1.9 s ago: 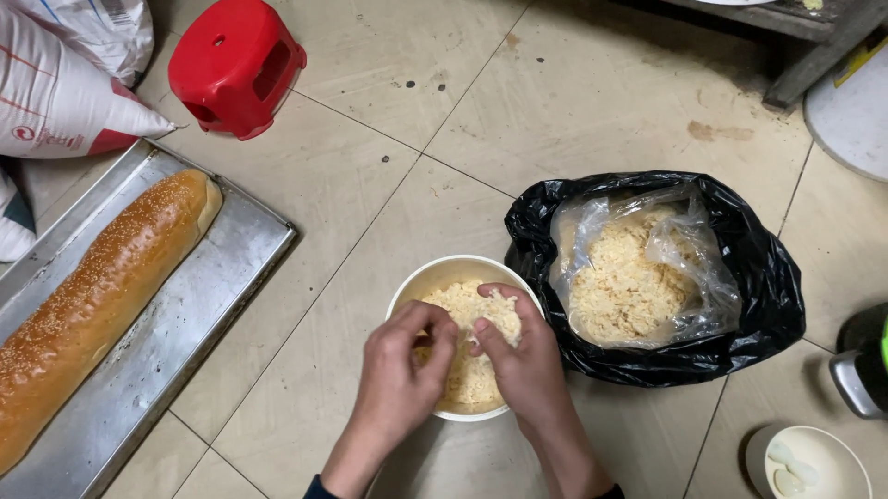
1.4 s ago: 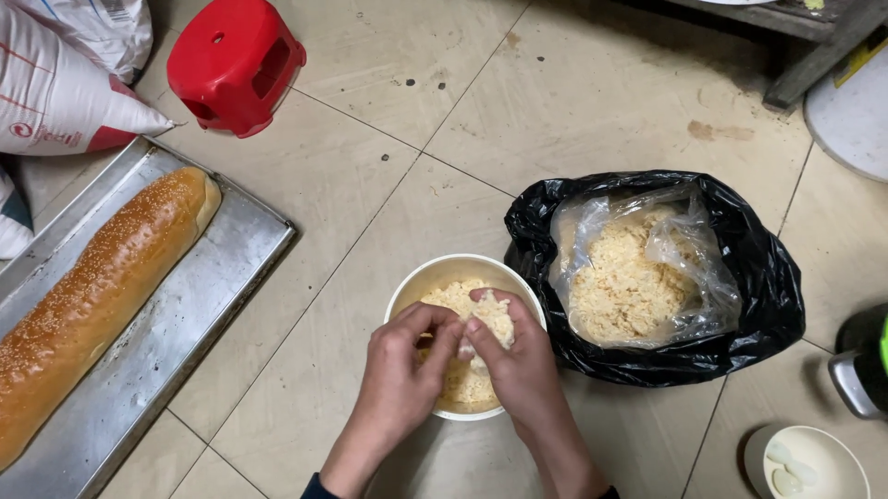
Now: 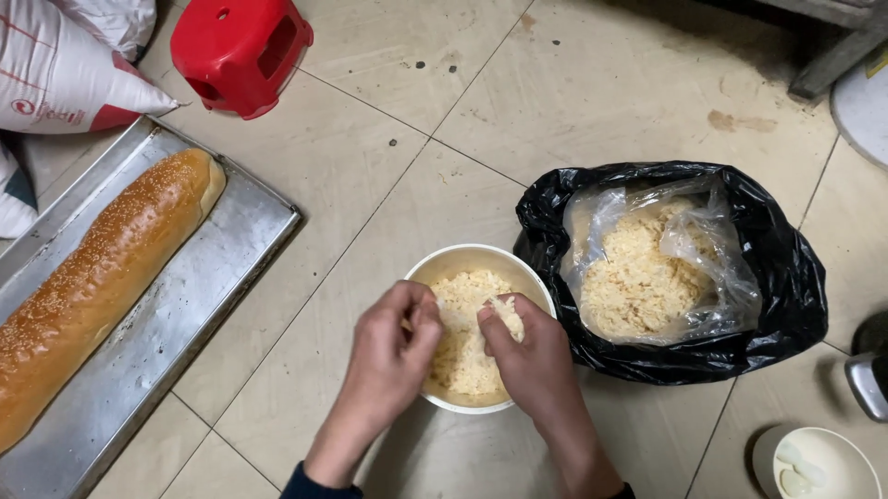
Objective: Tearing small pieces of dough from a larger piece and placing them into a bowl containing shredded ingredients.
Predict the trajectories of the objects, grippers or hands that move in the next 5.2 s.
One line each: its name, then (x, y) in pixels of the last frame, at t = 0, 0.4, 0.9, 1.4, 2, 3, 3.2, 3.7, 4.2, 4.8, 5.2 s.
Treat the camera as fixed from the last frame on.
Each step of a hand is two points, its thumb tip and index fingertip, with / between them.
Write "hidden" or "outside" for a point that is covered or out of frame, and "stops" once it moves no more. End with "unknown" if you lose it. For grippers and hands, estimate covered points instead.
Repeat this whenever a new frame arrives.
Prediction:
clump of pale shredded dough: (505, 317) (477, 327) (479, 325) (489, 319) (481, 314) (477, 309) (477, 314) (477, 313) (483, 321) (494, 309) (510, 310)
left hand: (431, 315)/(438, 314) (471, 331)/(475, 298) (453, 324)/(459, 319) (447, 313)/(447, 311) (447, 306)/(450, 310) (460, 332)/(462, 286) (451, 314)/(455, 304) (462, 328)/(465, 303) (450, 315)/(464, 277) (462, 322)/(461, 283) (452, 311)/(453, 317)
right hand: (485, 315)/(483, 312) (493, 332)/(470, 298) (491, 343)/(465, 293) (496, 320)/(480, 290) (500, 308)/(480, 288) (484, 333)/(472, 287) (485, 321)/(484, 306) (490, 316)/(493, 298) (489, 326)/(483, 303) (506, 313)/(503, 288) (492, 315)/(488, 283)

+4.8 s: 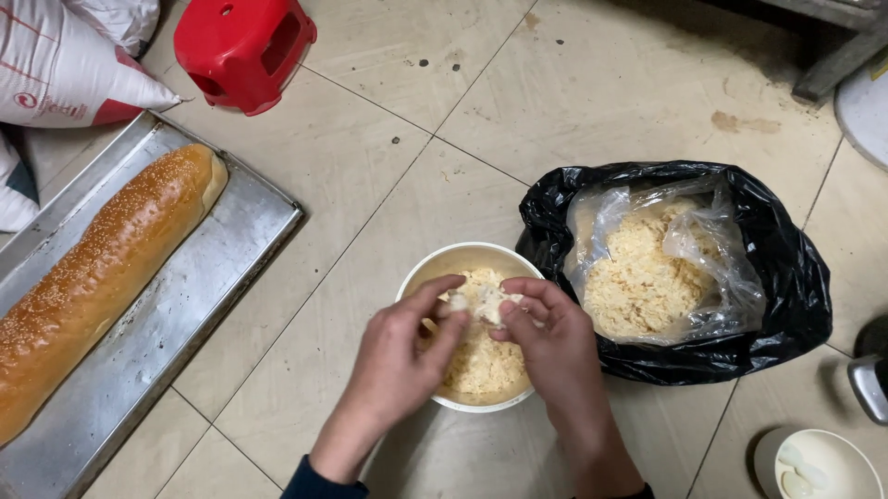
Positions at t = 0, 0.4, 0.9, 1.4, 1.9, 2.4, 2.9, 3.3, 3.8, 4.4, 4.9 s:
clump of pale shredded dough: (494, 308) (510, 309) (475, 311) (476, 316) hidden hidden hidden hidden hidden hidden hidden
clump of pale shredded dough: hidden hidden hidden hidden hidden hidden hidden (645, 265) (681, 242) (506, 289) (517, 297)
left hand: (462, 320)/(462, 281) (452, 309)/(453, 315) (473, 322)/(468, 308) (461, 318)/(464, 317) (465, 316)/(474, 296) (484, 357)/(474, 364) (484, 351)/(484, 339) (489, 348)/(489, 334) (492, 313)/(484, 284) (445, 284)/(458, 272) (447, 297)/(465, 285)
right hand: (506, 312)/(503, 287) (492, 314)/(489, 282) (482, 315)/(473, 305) (489, 314)/(477, 313) (550, 292)/(530, 271) (699, 246)/(689, 235) (641, 320)/(649, 278) (678, 310)/(665, 259) (680, 290)/(678, 224) (542, 276)/(527, 265) (519, 291)/(511, 274)

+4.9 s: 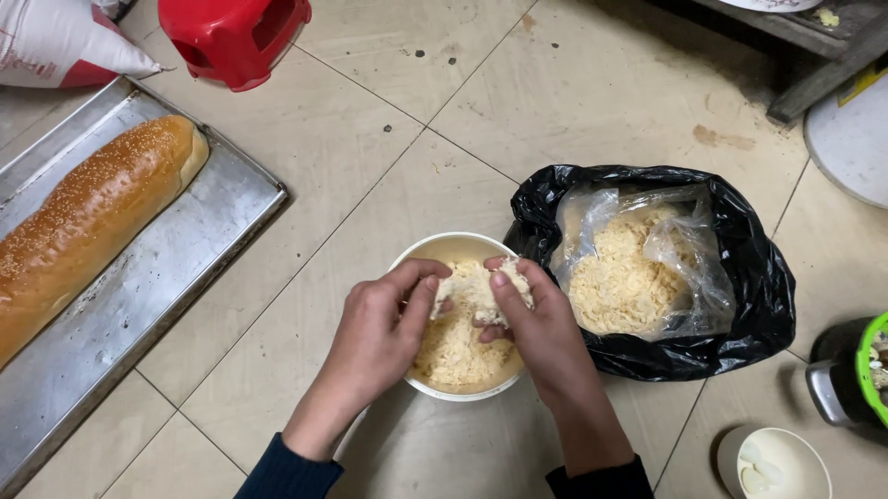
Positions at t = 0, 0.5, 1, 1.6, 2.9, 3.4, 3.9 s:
clump of pale shredded dough: (497, 290) (494, 290) (480, 294) (475, 297) (471, 300) (505, 300) (500, 301)
left hand: (429, 286)/(447, 275) (426, 289)/(443, 275) (466, 312)/(465, 279) (444, 296)/(451, 279) (436, 301)/(443, 283) (432, 296)/(451, 270) (447, 315)/(451, 289)
right hand: (499, 284)/(491, 268) (492, 294)/(489, 269) (476, 296)/(472, 279) (485, 306)/(488, 276) (488, 297)/(471, 277) (497, 291)/(484, 277) (488, 295)/(477, 281)

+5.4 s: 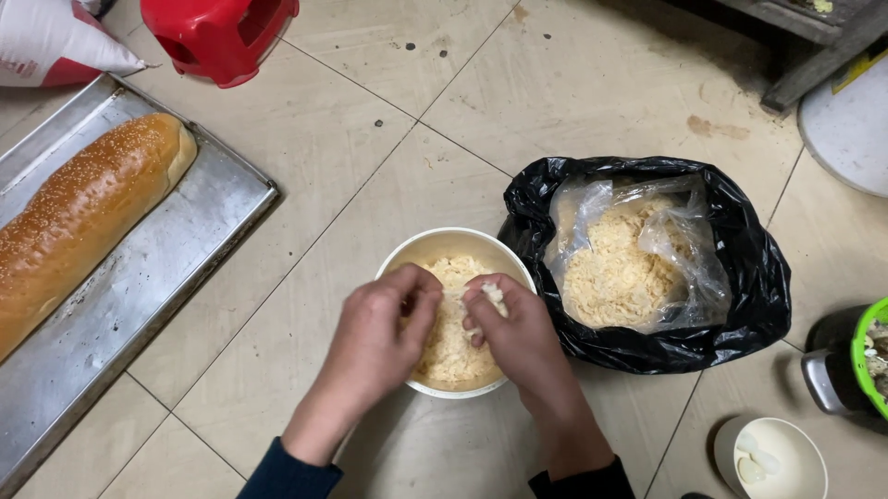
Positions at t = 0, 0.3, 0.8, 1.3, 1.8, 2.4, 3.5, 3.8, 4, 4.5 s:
clump of pale shredded dough: (487, 302) (464, 295) (460, 294) (465, 293) (468, 296) (466, 296) (473, 293) (467, 291) stops
left hand: (435, 303)/(437, 299) (466, 329)/(465, 271) (439, 309)/(447, 287) (436, 303)/(458, 270) (427, 296)/(449, 267) (448, 308)/(462, 281) (424, 291)/(440, 280) (431, 293)/(439, 283) (434, 301)/(437, 269) (432, 292)/(435, 293)
right hand: (474, 297)/(463, 296) (480, 303)/(459, 268) (452, 307)/(455, 276) (456, 307)/(456, 264) (471, 297)/(460, 267) (454, 303)/(452, 274) (500, 282)/(480, 272) (480, 298)/(475, 269) (490, 287)/(477, 267) (472, 304)/(463, 272)

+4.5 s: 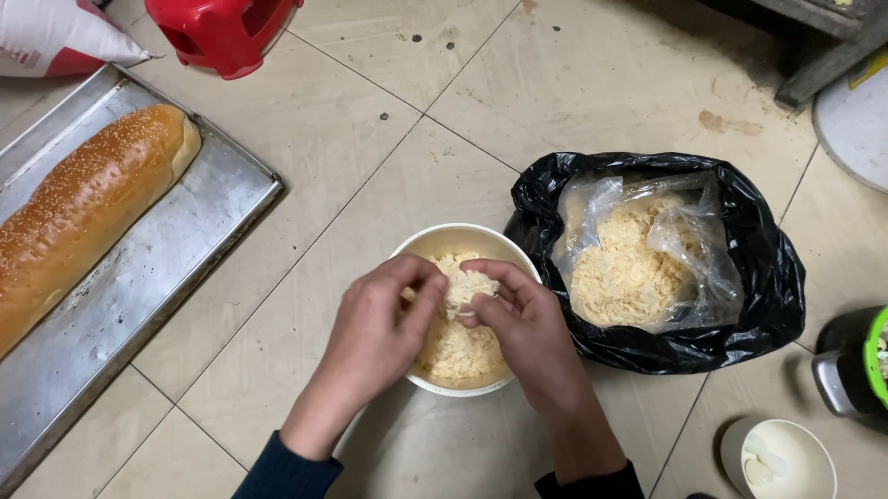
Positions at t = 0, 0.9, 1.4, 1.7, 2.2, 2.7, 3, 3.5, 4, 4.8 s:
clump of pale shredded dough: (469, 288) (465, 286) (470, 277) (492, 282) (464, 282) (464, 292) (464, 294) (466, 305) (481, 286) hidden
left hand: (437, 288)/(440, 289) (439, 291)/(451, 266) (438, 291)/(442, 265) (422, 277)/(433, 268) (442, 298)/(441, 269) (451, 294)/(458, 279) (444, 287)/(454, 290) (450, 294)/(449, 298) (435, 288)/(440, 270) (464, 312)/(453, 311)
right hand: (476, 300)/(467, 267) (482, 302)/(471, 257) (493, 292)/(484, 261) (500, 288)/(493, 262) (483, 293)/(474, 269) (468, 296)/(468, 278) (472, 292)/(468, 263) (469, 289)/(464, 283) (495, 284)/(478, 270) (635, 282)/(642, 259)

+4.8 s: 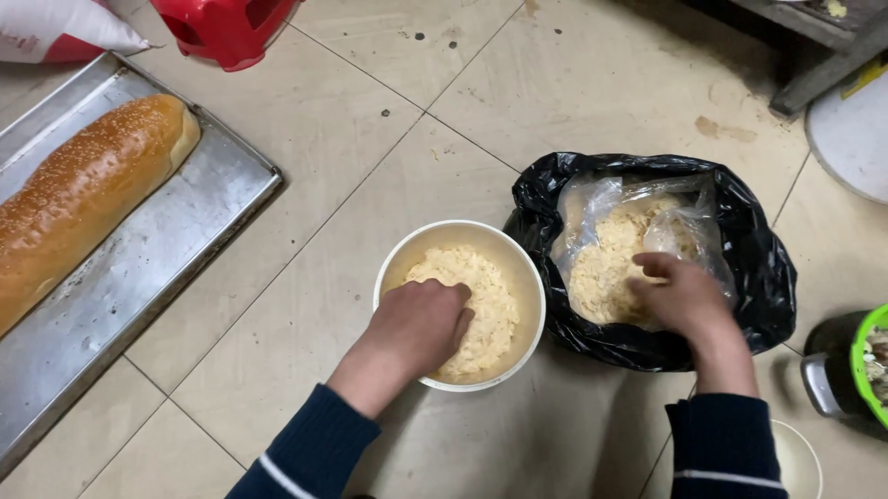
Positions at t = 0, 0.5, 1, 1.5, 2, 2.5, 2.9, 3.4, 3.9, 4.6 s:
clump of pale shredded dough: hidden (607, 278) (608, 292) (623, 287) (595, 259) (493, 268) (511, 270) (481, 288) (474, 290) (480, 281)
left hand: (464, 311)/(452, 310) (435, 274)/(449, 264) (435, 276)/(445, 269) (443, 281)/(450, 277) (486, 299)/(487, 252) (450, 271)/(464, 258) (453, 274)/(470, 254) (454, 272)/(468, 267) (457, 297)/(461, 275) (450, 293)/(457, 269)
right hand: (632, 286)/(639, 264) (609, 281)/(612, 268) (586, 303)/(602, 275) (641, 274)/(637, 263) (616, 249)/(602, 221) (516, 274)/(506, 252) (511, 273)/(508, 251) (469, 294)/(469, 268) (485, 310)/(465, 253) (502, 298)/(483, 254)

